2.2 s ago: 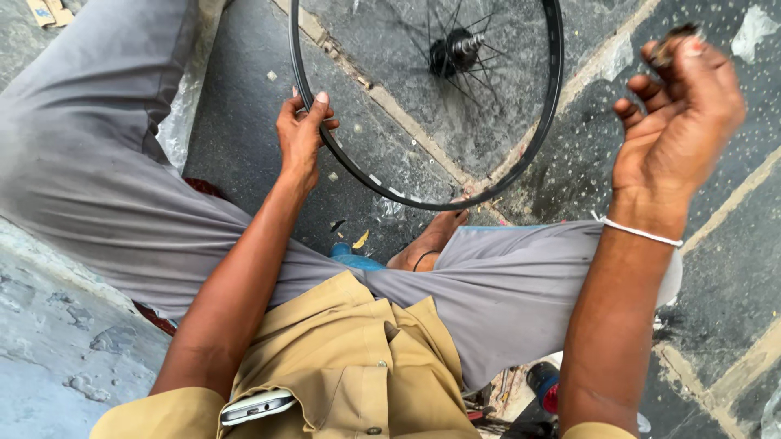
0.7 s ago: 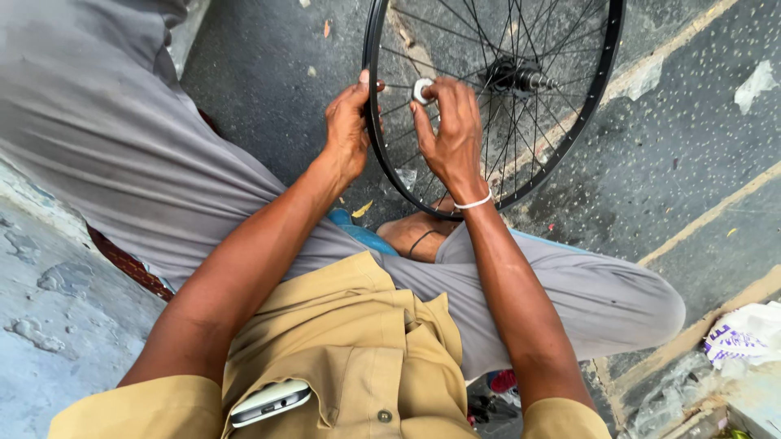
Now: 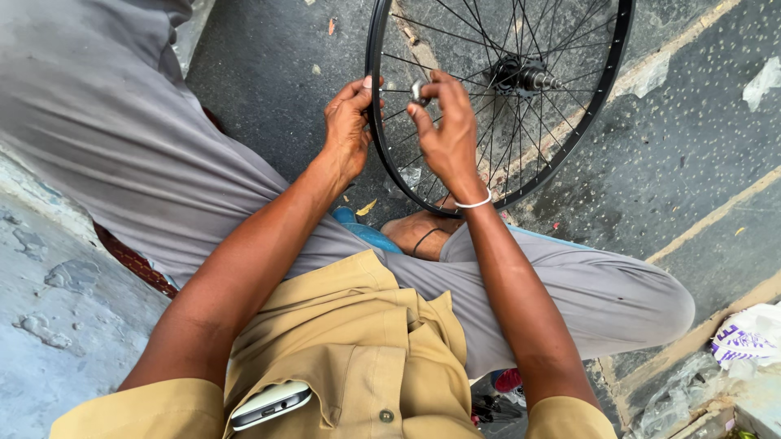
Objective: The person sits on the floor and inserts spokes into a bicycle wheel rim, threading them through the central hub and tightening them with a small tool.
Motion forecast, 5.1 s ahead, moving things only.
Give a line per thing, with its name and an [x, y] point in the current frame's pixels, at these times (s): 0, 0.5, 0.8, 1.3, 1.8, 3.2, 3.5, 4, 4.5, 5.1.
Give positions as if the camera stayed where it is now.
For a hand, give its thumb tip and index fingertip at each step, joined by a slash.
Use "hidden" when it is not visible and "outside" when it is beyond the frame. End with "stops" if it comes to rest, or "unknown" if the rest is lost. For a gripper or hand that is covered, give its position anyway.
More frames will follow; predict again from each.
small round metal spoke wrench: [420, 93] [417, 94] [421, 94] [502, 99] hidden [390, 117] [388, 119] [388, 119] [385, 109] [384, 107]
left hand: [371, 84]/[378, 81] [370, 87]/[376, 91] [374, 78]/[381, 76] [360, 51]/[361, 41] [363, 65]/[367, 52] [365, 114]/[379, 115] [364, 113]/[377, 120] [364, 114]/[378, 116] [362, 109]/[375, 101] [364, 109]/[377, 103]
right hand: [410, 105]/[423, 95] [402, 107]/[422, 87] [406, 104]/[424, 98] [491, 112]/[503, 106] [574, 73]/[573, 89] [387, 127]/[390, 105] [394, 121]/[391, 112] [392, 134]/[401, 119] [385, 127]/[389, 98] [391, 118]/[395, 99]

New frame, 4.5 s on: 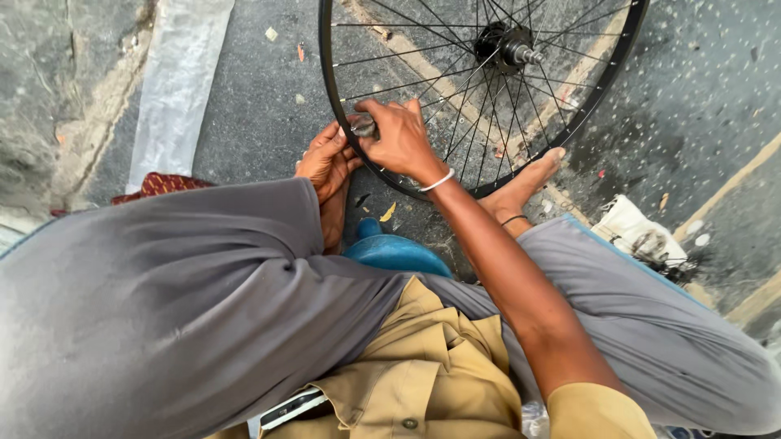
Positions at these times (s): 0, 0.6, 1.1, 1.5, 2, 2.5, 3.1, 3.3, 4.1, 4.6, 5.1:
small round metal spoke wrench: [362, 124] [363, 122] [367, 128] [377, 103] [357, 108] [358, 112] [357, 111] [355, 111] [353, 82] [342, 83] [344, 74]
left hand: [343, 131]/[356, 118] [342, 132]/[356, 120] [335, 117]/[349, 113] [333, 112]/[342, 115] [334, 114]/[344, 108] [337, 114]/[346, 109] [333, 111]/[347, 104] [334, 110]/[347, 101] [327, 86]/[338, 80] [328, 84]/[341, 73] [354, 117]/[364, 122]
right hand: [368, 141]/[363, 114] [374, 130]/[372, 111] [366, 137]/[367, 116] [369, 107]/[377, 85] [377, 115]/[367, 86] [369, 120]/[358, 91] [366, 116]/[363, 103] [363, 117]/[359, 91] [355, 91]/[355, 77] [353, 106]/[356, 56] [350, 86]/[356, 67]

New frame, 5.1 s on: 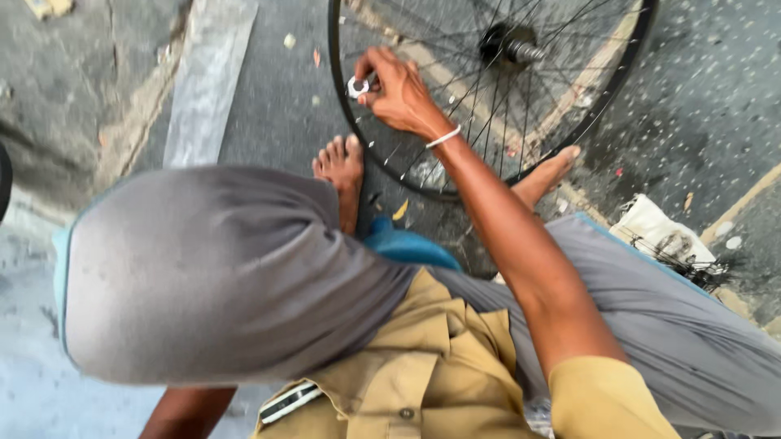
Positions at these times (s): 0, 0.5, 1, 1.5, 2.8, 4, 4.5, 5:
black spoked bicycle wheel: [503, 46] [504, 43] [517, 54] [520, 49] [502, 47] [502, 50] stops
small round metal spoke wrench: [358, 87] [357, 83] [368, 89] [371, 80] [359, 92] [371, 77] [360, 82] [362, 83]
left hand: [368, 126]/[379, 131] [374, 124]/[385, 129] [370, 123]/[384, 129] [312, 125]/[326, 131] [339, 80]/[355, 85] stops
right hand: [363, 97]/[368, 79] [369, 83]/[367, 71] [395, 101]/[381, 80] [376, 86]/[378, 68] [371, 96]/[366, 66] [375, 87]/[379, 62] [373, 88]/[377, 72] [376, 89]/[371, 65]

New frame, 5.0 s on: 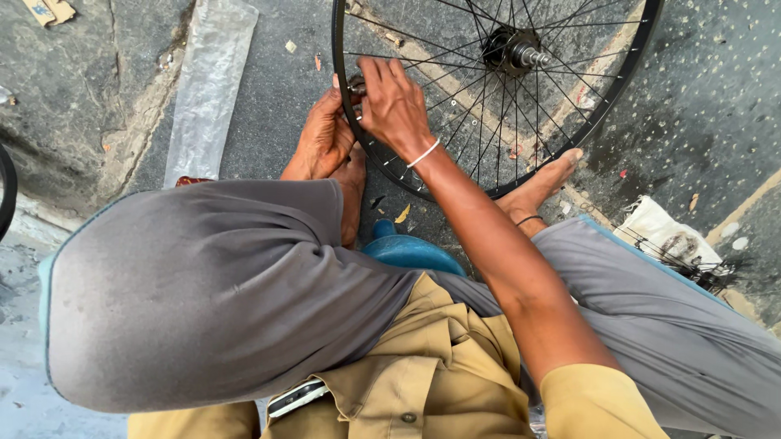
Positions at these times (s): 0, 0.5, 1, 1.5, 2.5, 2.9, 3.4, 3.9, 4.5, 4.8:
small round metal spoke wrench: [358, 85] [359, 91] [375, 77] [356, 86] [359, 84] [363, 88] [388, 74] [371, 105] [365, 111] [365, 109]
left hand: [337, 82]/[355, 83] [339, 88]/[353, 86] [327, 61]/[330, 68] [336, 82]/[350, 83] [336, 84]/[353, 87] [340, 85]/[351, 81] [332, 93]/[341, 98] [341, 115]/[357, 119] [342, 113]/[354, 107] [345, 111]/[354, 108]
right hand: [372, 91]/[366, 66] [369, 98]/[367, 69] [372, 90]/[382, 79] [363, 92]/[360, 76] [358, 107]/[357, 73] [361, 107]/[363, 71] [378, 87]/[392, 77] [370, 114]/[372, 97] [366, 131]/[362, 102] [364, 121]/[362, 96]

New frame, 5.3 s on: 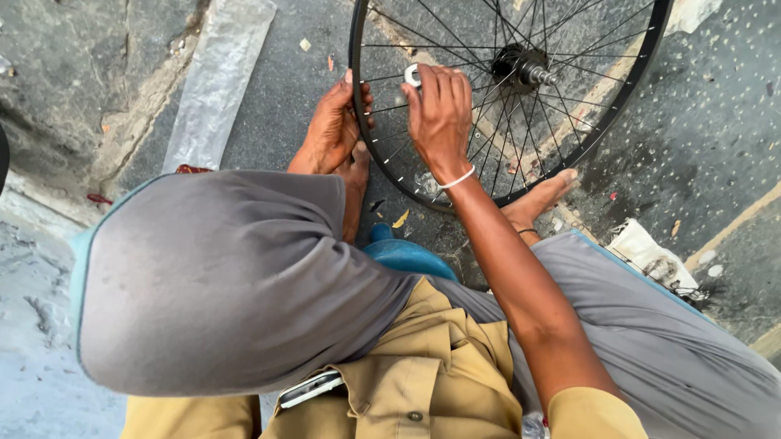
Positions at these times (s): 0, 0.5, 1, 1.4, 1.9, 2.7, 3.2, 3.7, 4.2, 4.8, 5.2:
black spoked bicycle wheel: [516, 68] [519, 64] [523, 65] [521, 62] [520, 62] [517, 60] [522, 64] [525, 62] [533, 57] [532, 60] [518, 54]
small round metal spoke wrench: [414, 76] [373, 77] [376, 78] [372, 78] [372, 81] [368, 77] [370, 77] [400, 67] [416, 66] [412, 55] [384, 41]
left hand: [348, 79]/[362, 86] [348, 79]/[367, 77] [347, 73]/[366, 74] [345, 73]/[365, 78] [348, 73]/[372, 81] [347, 71]/[369, 73] [354, 72]/[372, 72] [346, 113]/[368, 124] [358, 123]/[371, 128] [259, 78]/[260, 80] [340, 37]/[358, 47]
right hand: [407, 83]/[422, 68] [380, 88]/[388, 70] [376, 107]/[378, 76] [381, 96]/[381, 82] [396, 86]/[384, 47] [387, 85]/[382, 64] [388, 89]/[379, 61] [402, 80]/[408, 46] [408, 73]/[421, 64] [402, 63]/[416, 58] [381, 56]/[391, 33]

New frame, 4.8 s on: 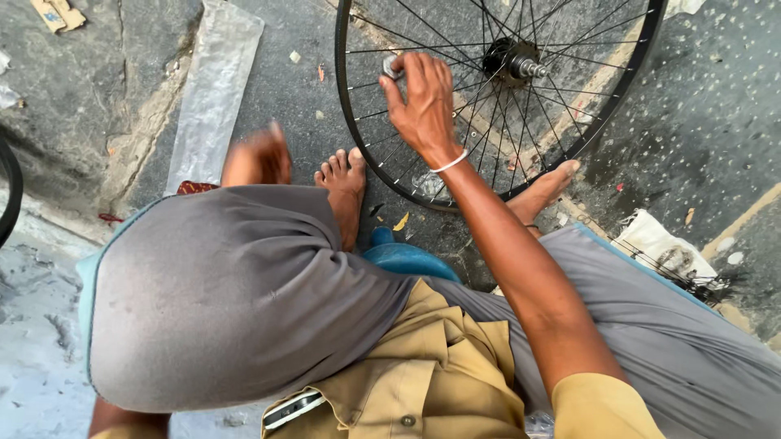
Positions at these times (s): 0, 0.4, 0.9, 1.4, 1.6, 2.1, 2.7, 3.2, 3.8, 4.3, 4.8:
black spoked bicycle wheel: [508, 62] [495, 58] [500, 65] [501, 66] [500, 71] [501, 68] [487, 71] [493, 72] [498, 68] [492, 70] [492, 71]
small round metal spoke wrench: [393, 66] [366, 56] [351, 58] [355, 61] [354, 62] [354, 64] [396, 81] [354, 120] stops
left hand: [249, 98]/[250, 100] [324, 54]/[342, 63] [326, 54]/[344, 62] [332, 59]/[349, 65] [331, 57]/[350, 60] [333, 56]/[350, 64] [326, 73]/[338, 85] [337, 117]/[349, 116] stops
right hand: [383, 75]/[397, 69] [364, 69]/[372, 47] [363, 68]/[362, 49] [365, 66]/[369, 52] [363, 89]/[366, 55] [353, 75]/[360, 56] [390, 92]/[406, 79] [354, 126]/[351, 111] [359, 129]/[357, 100] [366, 130]/[371, 111] [356, 134]/[353, 106]

